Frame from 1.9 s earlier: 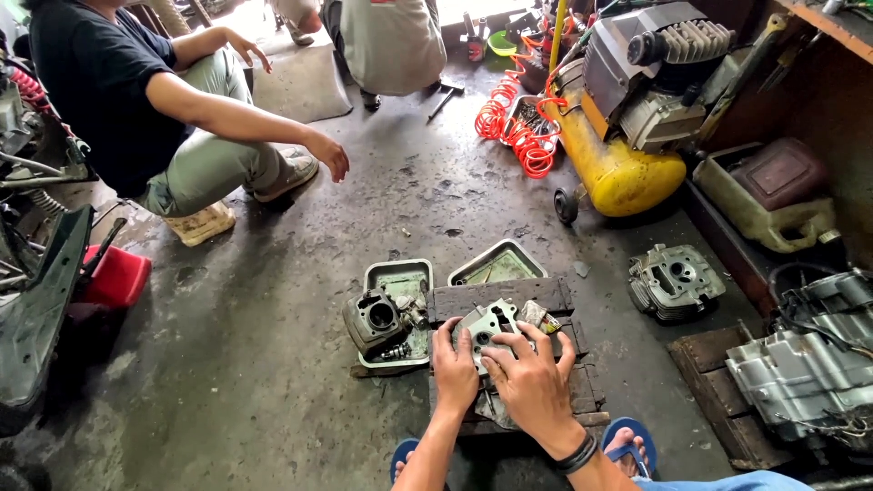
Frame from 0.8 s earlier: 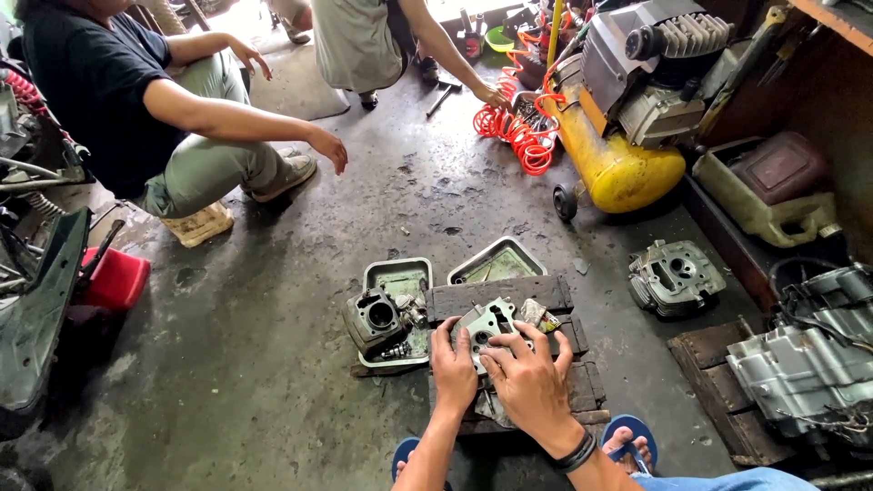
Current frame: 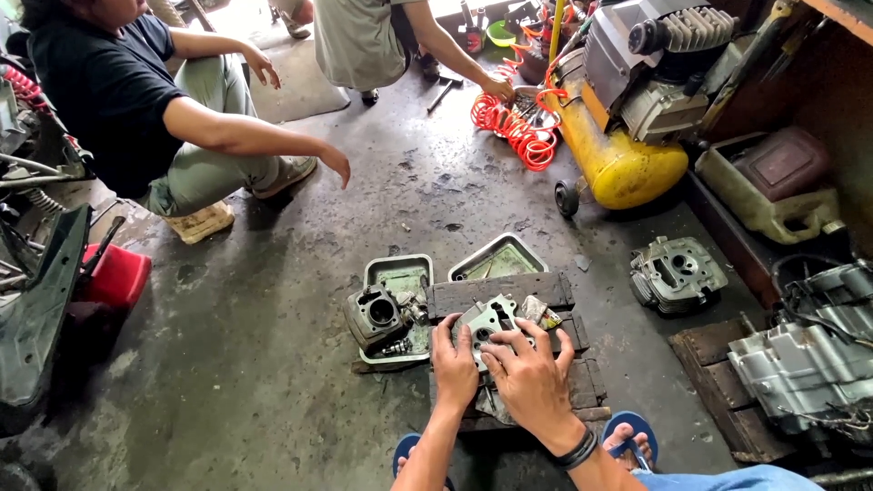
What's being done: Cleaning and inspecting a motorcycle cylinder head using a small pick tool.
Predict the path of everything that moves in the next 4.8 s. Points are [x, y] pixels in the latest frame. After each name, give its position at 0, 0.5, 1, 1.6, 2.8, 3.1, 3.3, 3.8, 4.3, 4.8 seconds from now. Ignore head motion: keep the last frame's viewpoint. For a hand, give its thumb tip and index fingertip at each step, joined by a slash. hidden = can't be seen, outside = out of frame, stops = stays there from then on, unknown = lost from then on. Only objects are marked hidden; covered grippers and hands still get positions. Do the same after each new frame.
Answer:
left hand: [461, 327]/[462, 317] [462, 327]/[462, 317] [462, 326]/[462, 317] [462, 327]/[463, 317] [463, 326]/[463, 317] [462, 326]/[463, 317] [463, 325]/[464, 317] [472, 323]/[470, 313] [479, 319]/[475, 310] [480, 320]/[477, 311]
right hand: [484, 357]/[485, 352] [484, 358]/[485, 352] [485, 357]/[486, 351] [485, 357]/[486, 351] [483, 351]/[487, 351] [480, 353]/[485, 350] [479, 355]/[483, 352] [488, 348]/[487, 348] [503, 337]/[496, 342] [499, 342]/[496, 346]

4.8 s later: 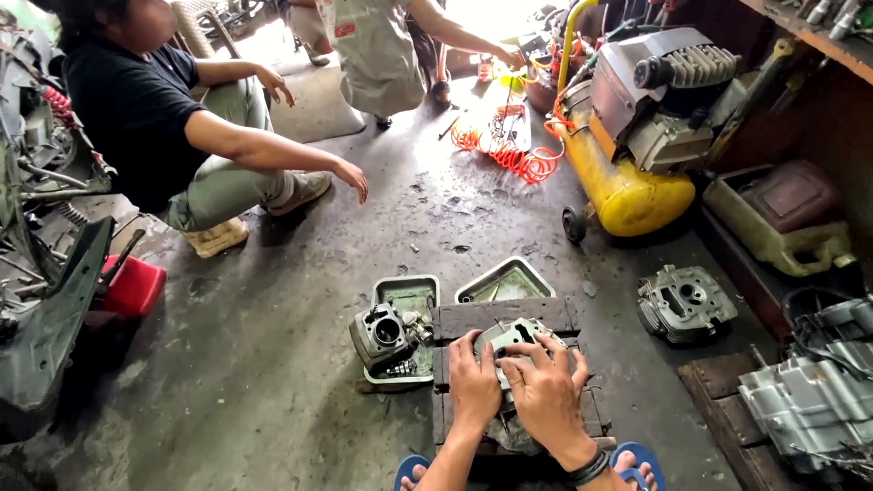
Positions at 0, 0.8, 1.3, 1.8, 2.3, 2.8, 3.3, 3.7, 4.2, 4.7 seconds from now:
right hand: [503, 366]/[500, 369] [504, 370]/[502, 364] [498, 368]/[500, 365] [499, 367]/[501, 364] [498, 365]/[500, 358] [499, 366]/[502, 359] [500, 367]/[501, 359] [504, 363]/[500, 354] stops

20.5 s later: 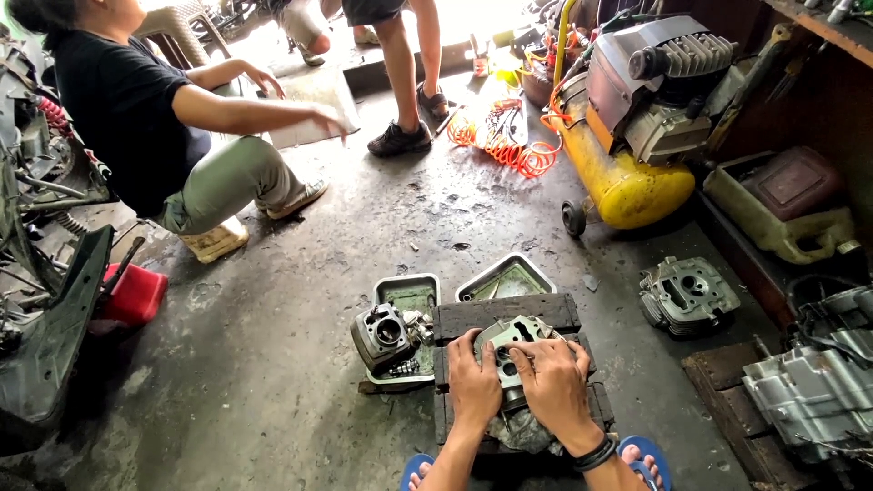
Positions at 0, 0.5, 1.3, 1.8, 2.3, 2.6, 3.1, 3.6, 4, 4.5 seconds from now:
right hand: [512, 355]/[510, 349] [513, 355]/[510, 348] [512, 355]/[510, 348] [511, 356]/[509, 349] [510, 357]/[509, 349] [510, 358]/[510, 351] [512, 356]/[510, 351] [507, 360]/[507, 354] [506, 360]/[509, 358] [505, 363]/[506, 366]

